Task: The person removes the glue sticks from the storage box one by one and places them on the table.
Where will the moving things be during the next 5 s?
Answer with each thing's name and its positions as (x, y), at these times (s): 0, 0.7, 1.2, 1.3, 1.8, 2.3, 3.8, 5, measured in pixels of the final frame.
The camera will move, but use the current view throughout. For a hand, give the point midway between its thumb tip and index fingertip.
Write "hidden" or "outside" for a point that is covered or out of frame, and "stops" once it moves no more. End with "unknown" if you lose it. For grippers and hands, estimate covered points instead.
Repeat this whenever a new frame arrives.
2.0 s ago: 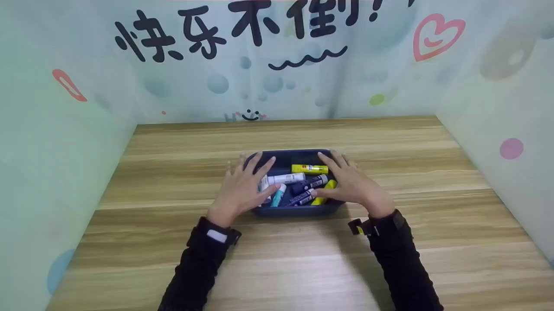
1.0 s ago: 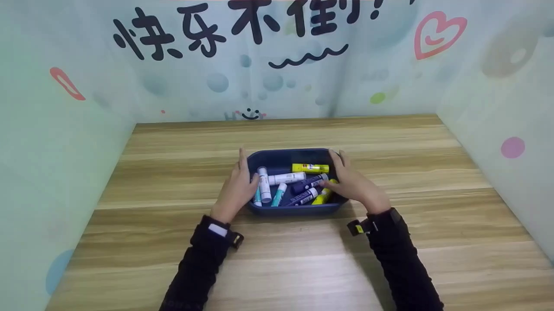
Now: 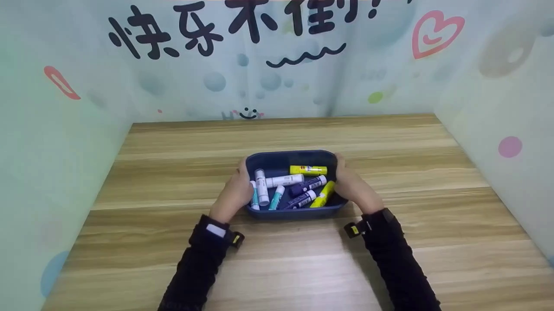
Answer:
purple glue stick: (308, 185) (308, 185) (308, 185) (308, 185) (308, 185) (305, 194) (364, 179) (369, 192)
right hand: (338, 161) (338, 168) (320, 169) (314, 177) (308, 190) (307, 186) (360, 172) (365, 186)

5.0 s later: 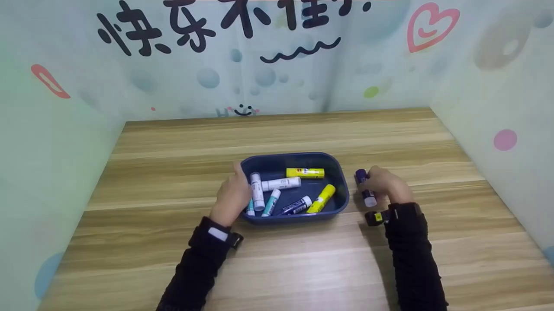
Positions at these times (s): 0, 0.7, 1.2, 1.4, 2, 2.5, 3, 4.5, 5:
yellow glue stick: (322, 199) (322, 199) (322, 199) (322, 199) (322, 199) (316, 206) hidden (318, 186) (340, 184)
right hand: (362, 182) (362, 161) (345, 158) (333, 162) (318, 176) (316, 185) (306, 185) (313, 178) (329, 169)

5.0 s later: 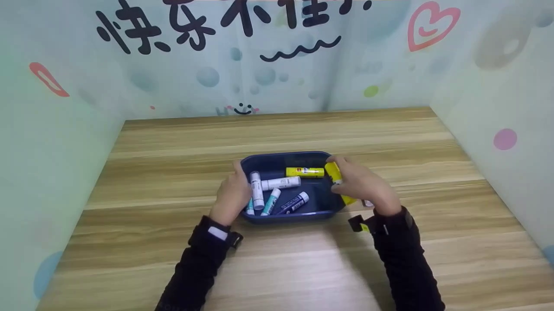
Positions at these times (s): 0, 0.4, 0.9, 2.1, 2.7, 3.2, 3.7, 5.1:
yellow glue stick: (340, 183) (363, 179) (381, 183) (379, 186) (361, 187) stops
right hand: (329, 168) (351, 163) (369, 168) (373, 169) (366, 156) (341, 157) (306, 180) (299, 174)

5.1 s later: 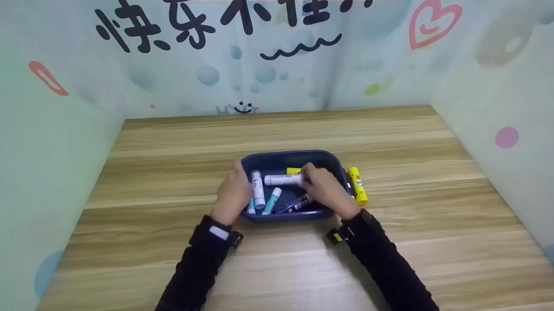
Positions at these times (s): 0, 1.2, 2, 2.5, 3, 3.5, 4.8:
white glue stick: (284, 180) (357, 160) (370, 185) stops
right hand: (299, 173) (352, 132) (362, 163) (363, 157) (353, 149) (317, 161) (275, 191)

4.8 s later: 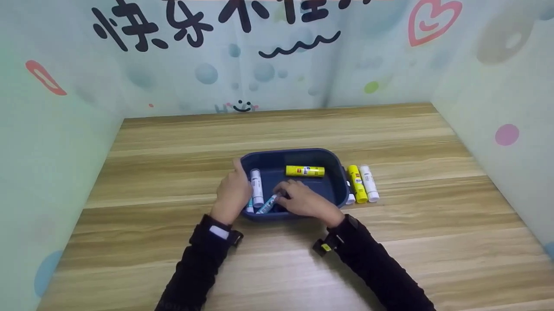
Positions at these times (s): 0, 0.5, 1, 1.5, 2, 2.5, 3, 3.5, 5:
teal glue stick with white cap: (268, 203) (267, 202) (262, 200) (258, 199) (276, 183) (317, 161) (366, 164) (384, 178) (380, 182)
right hand: (274, 189) (271, 185) (266, 185) (258, 190) (278, 168) (315, 142) (359, 145) (376, 161) (344, 151)

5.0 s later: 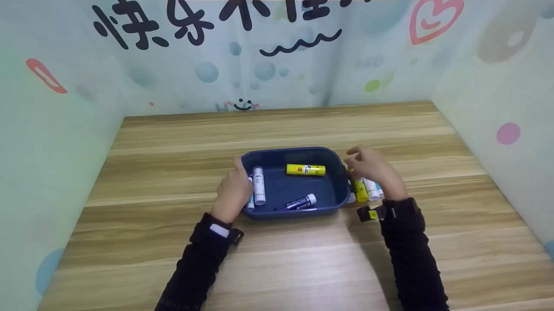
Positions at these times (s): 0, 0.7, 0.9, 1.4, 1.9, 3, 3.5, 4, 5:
white glue stick: (259, 185) (259, 185) (259, 185) (259, 185) hidden (258, 173) (223, 184) (204, 195) (198, 190)
left hand: (240, 163) (240, 164) (240, 164) (242, 156) (264, 167) (263, 165) (228, 170) (205, 184) (247, 168)
right hand: (345, 150) (334, 162) stops

